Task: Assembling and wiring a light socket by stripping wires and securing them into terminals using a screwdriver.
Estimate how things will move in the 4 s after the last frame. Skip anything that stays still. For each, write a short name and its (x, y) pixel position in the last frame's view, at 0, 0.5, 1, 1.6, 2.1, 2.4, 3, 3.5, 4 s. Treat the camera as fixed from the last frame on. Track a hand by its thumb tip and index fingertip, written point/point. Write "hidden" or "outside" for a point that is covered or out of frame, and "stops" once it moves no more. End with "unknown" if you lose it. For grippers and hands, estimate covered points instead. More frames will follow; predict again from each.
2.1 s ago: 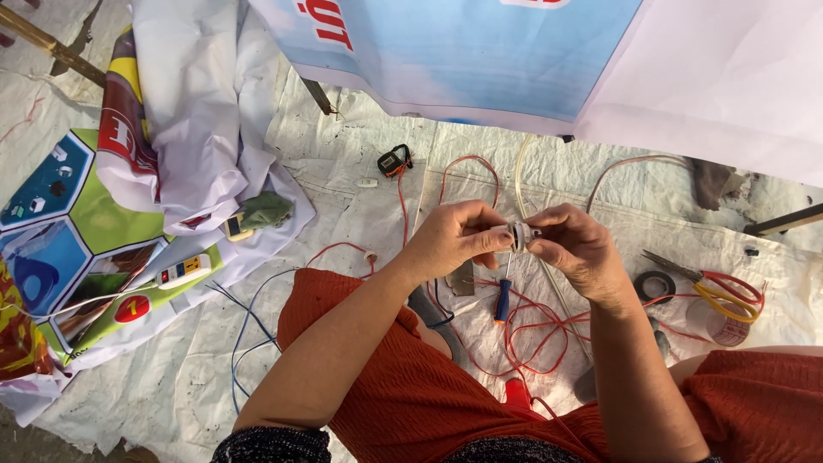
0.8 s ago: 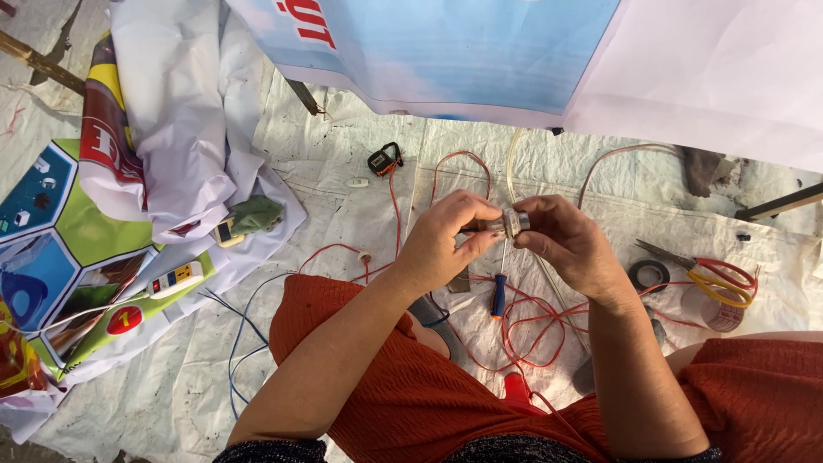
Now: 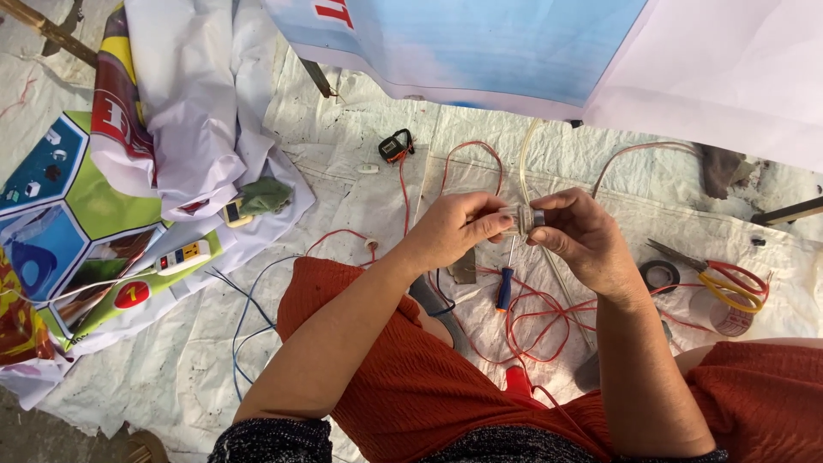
white light socket body: (532, 219) (531, 216) (533, 220) (536, 221) (534, 224) (531, 233) (529, 231) (529, 230) (528, 237)
ribbed white socket cap: (512, 219) (508, 221) (511, 222) (513, 224) (513, 226) (511, 240) (508, 232) (507, 229) (507, 243)
left hand: (508, 219)/(510, 215) (509, 239)/(508, 208) (510, 222)/(514, 213) (522, 245)/(513, 210) (518, 243)/(510, 213) (513, 227)/(517, 220) (518, 252)/(505, 218) (525, 244)/(510, 204) (514, 231)/(509, 210)
right hand: (536, 235)/(540, 207) (536, 227)/(541, 206) (539, 231)/(541, 206) (545, 229)/(548, 208) (541, 230)/(542, 209) (538, 244)/(531, 223) stops

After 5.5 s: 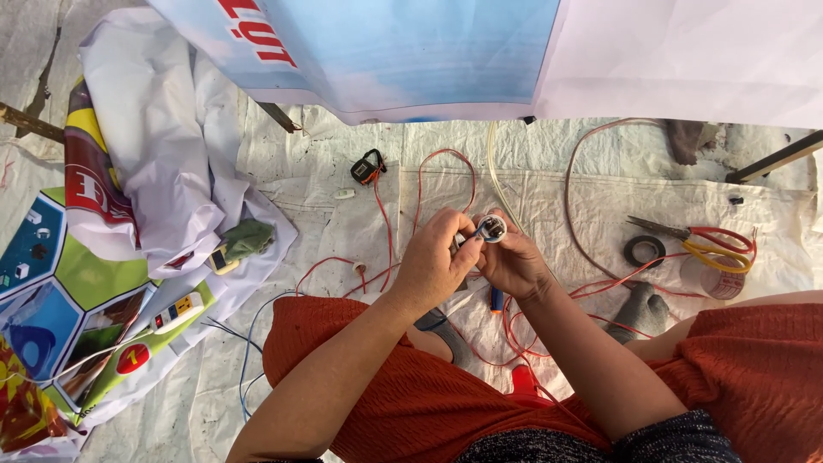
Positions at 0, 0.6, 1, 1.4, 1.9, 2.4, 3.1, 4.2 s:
white light socket body: (492, 229) (486, 225) (485, 227) (488, 231) (483, 226) (487, 232) (459, 212) (446, 215)
ribbed white socket cap: (459, 243) (455, 241) (456, 246) (458, 249) (452, 247) (444, 240) (433, 232) hidden
blue and orange screwdriver: (496, 296) (496, 296) (496, 296) (496, 296) (496, 296) (496, 296) (497, 287) (485, 278)
left hand: (480, 240)/(471, 238) (478, 243)/(465, 241) (477, 245)/(463, 245) (479, 247)/(464, 248) (475, 246)/(461, 245) (482, 247)/(471, 248) (459, 233)/(440, 231) (445, 238)/(428, 226)
right hand: (501, 237)/(495, 218) (513, 227)/(487, 202) (499, 233)/(487, 207) (502, 234)/(493, 212) (502, 241)/(485, 206) (492, 248)/(481, 210) (503, 307)/(489, 291) (491, 290)/(481, 270)

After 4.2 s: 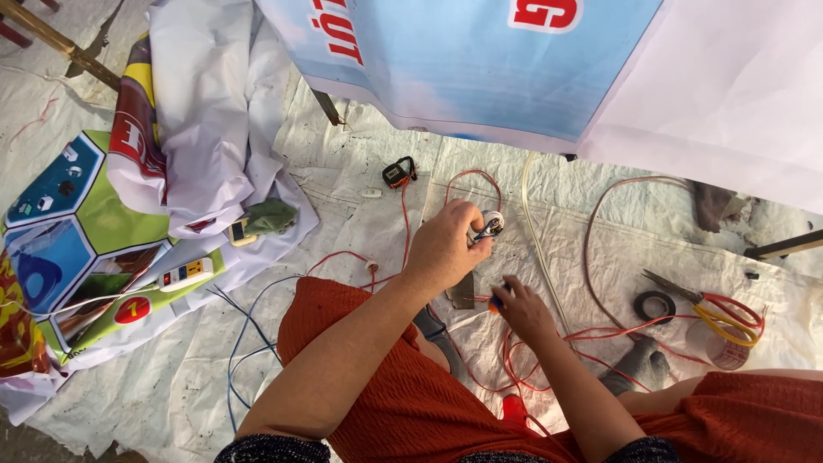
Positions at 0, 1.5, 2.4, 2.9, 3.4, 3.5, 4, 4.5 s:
white light socket body: (492, 223) (499, 240) (507, 243) (506, 245) (518, 270) (520, 273) (510, 248) (509, 244)
ribbed white socket cap: hidden hidden (476, 243) (473, 242) (486, 256) (489, 259) (484, 253) (482, 249)
blue and orange screwdriver: (499, 296) (689, 237) (695, 227) (711, 237) (676, 227) (668, 227) (712, 230) (715, 233)
left hand: (486, 244)/(474, 229) (486, 249)/(504, 222) (498, 265)/(510, 231) (499, 268)/(509, 234) (505, 290)/(526, 255) (505, 293)/(529, 258) (494, 260)/(514, 233) (495, 260)/(513, 228)
right hand: (503, 309)/(497, 288) (732, 228)/(721, 210) (755, 213)/(725, 210) (774, 236)/(741, 217) (726, 208)/(694, 208) (712, 206)/(684, 207) (771, 219)/(745, 213) (770, 223)/(747, 216)

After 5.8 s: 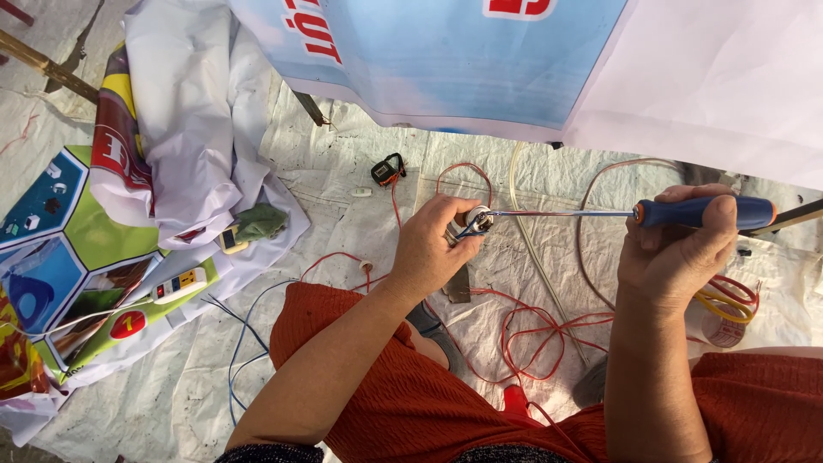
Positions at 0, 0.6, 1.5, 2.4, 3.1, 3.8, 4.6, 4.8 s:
white light socket body: (480, 220) (501, 252) (501, 259) (502, 265) (498, 258) (500, 240) (501, 233) (508, 234)
ribbed white socket cap: (454, 233) (470, 248) (469, 250) (469, 256) (470, 252) (468, 246) (465, 239) (473, 247)
blue and orange screwdriver: (673, 213) (577, 236) (542, 251) (543, 244) (525, 254) stops
left hand: (479, 237)/(475, 205) (498, 269)/(501, 232) (500, 280)/(505, 245) (496, 283)/(502, 253) (493, 278)/(496, 247) (483, 247)/(503, 217) (505, 253)/(504, 210) (493, 267)/(498, 201)
right hand: (730, 201)/(704, 201) (533, 232)/(565, 219) (506, 251)/(521, 235) (502, 254)/(515, 222) (501, 243)/(507, 216) (507, 243)/(516, 224) (509, 248)/(506, 214) (518, 247)/(507, 215)

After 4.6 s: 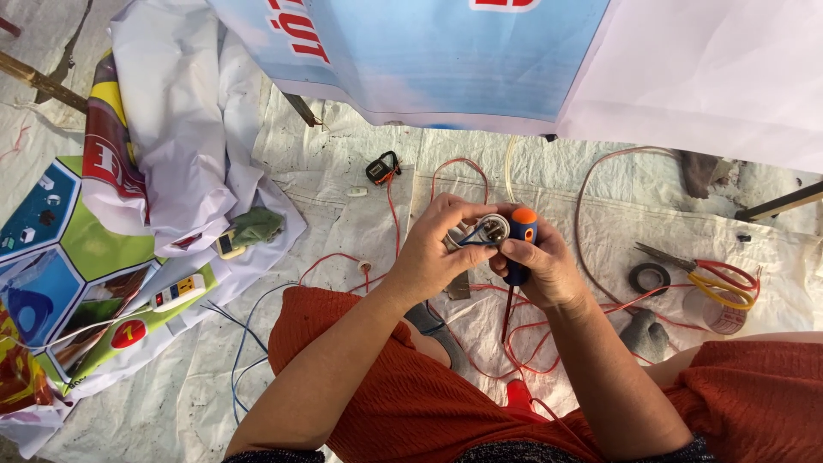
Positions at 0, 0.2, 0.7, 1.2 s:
white light socket body: (492, 230) (499, 231) (509, 233) (502, 232)
blue and orange screwdriver: (519, 255) (521, 254) (539, 250) (540, 239)
left hand: (496, 251)/(493, 207) (485, 265)/(487, 199) (456, 252)/(477, 214) (475, 248)/(479, 217)
right hand: (501, 245)/(497, 210) (509, 244)/(498, 212) (512, 257)/(521, 217) (494, 253)/(513, 219)

